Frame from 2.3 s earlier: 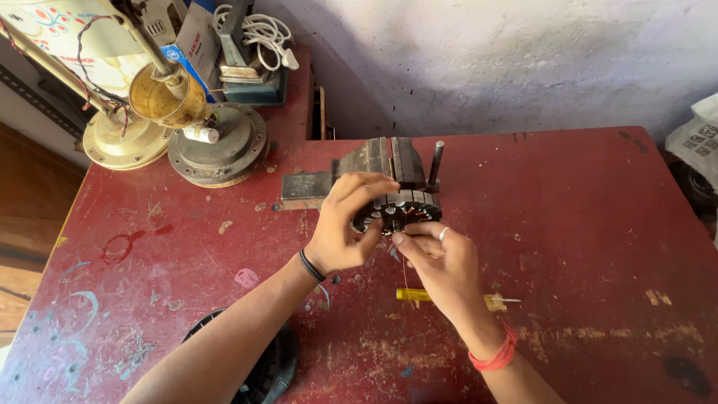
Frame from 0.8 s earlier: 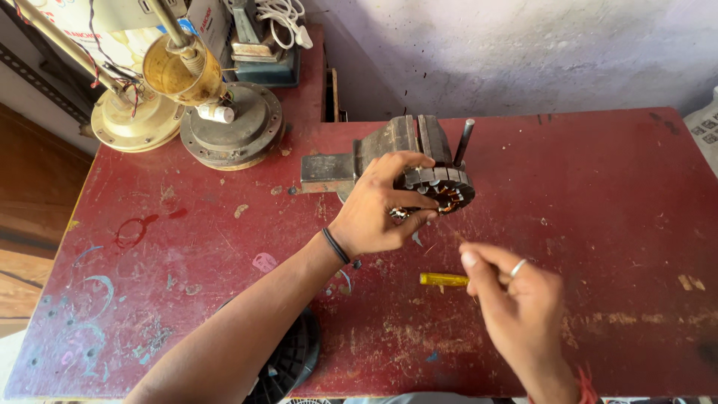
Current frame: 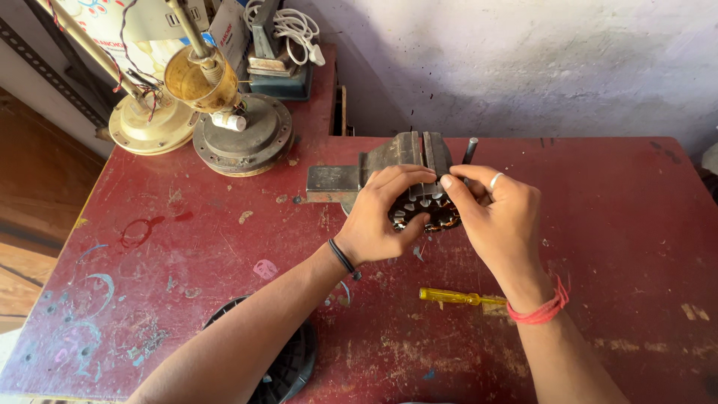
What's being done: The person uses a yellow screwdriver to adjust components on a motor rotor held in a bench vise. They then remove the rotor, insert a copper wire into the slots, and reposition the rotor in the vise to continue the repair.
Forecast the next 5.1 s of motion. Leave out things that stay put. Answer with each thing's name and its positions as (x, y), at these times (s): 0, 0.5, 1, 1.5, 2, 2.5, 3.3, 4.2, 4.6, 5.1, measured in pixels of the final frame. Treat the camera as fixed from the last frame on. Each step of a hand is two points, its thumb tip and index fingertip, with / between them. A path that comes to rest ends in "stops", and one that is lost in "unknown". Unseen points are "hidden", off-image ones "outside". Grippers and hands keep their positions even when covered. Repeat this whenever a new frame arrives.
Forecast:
thin copper wire: (431, 185) (455, 213) (438, 188) (451, 202) (449, 224) (449, 242) (427, 266) (436, 259) (460, 223) (433, 193)
left hand: (424, 221)/(431, 178) (425, 214)/(434, 173) (417, 218)/(436, 179) (423, 210)/(434, 177) (417, 213)/(437, 185) (417, 213)/(434, 185) (438, 214)/(438, 177) (430, 239)/(440, 227) (434, 228)/(428, 214) (430, 212)/(439, 177)
right hand: (449, 179)/(452, 170) (471, 217)/(473, 210) (456, 181)/(459, 176) (470, 202)/(472, 195) (455, 231)/(455, 226) (454, 265)/(453, 258) (404, 353)/(411, 321) (442, 287)/(438, 287) (478, 231)/(473, 222) (455, 183)/(452, 179)

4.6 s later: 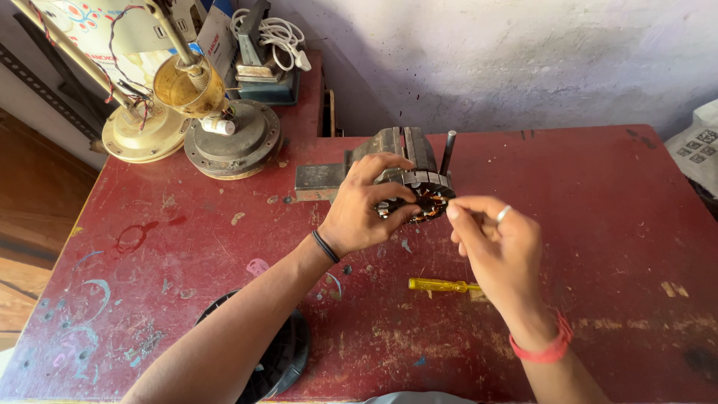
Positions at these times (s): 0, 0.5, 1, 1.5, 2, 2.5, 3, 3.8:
thin copper wire: (438, 206) (412, 181) (428, 187) (430, 196) (422, 214) (426, 232) (412, 251) (404, 229)
left hand: (415, 214)/(409, 201) (410, 199)/(416, 166) (395, 194)/(408, 167) (396, 199)/(416, 172) (400, 201)/(412, 176) (399, 202)/(412, 176) (416, 199)/(416, 163) (405, 197)/(407, 164)
right hand: (454, 213)/(450, 206) (431, 171)/(429, 168) (437, 204)/(439, 195) (440, 200)/(442, 193) (429, 222)/(431, 211) (436, 255)/(433, 246) (411, 302)/(407, 296) (426, 200)/(446, 148)

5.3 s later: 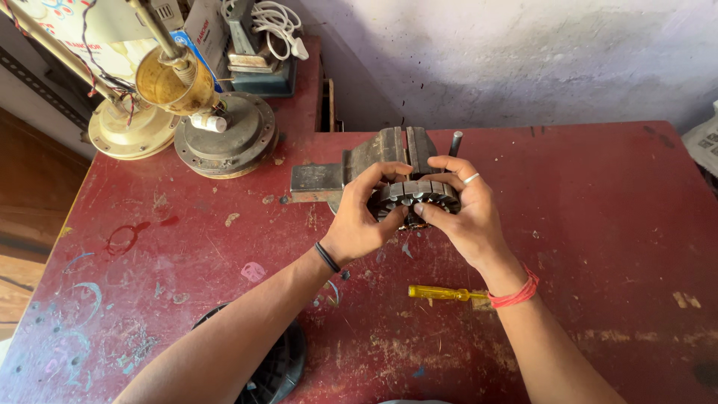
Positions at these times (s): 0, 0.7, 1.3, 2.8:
thin copper wire: (407, 237) (409, 242) (417, 264) (434, 213)
left hand: (402, 213)/(409, 172) (386, 228)/(415, 198) (429, 241)/(424, 218) (401, 212)/(416, 180)
right hand: (418, 209)/(429, 160) (422, 226)/(423, 220) (429, 292)/(426, 294) (442, 218)/(442, 204)

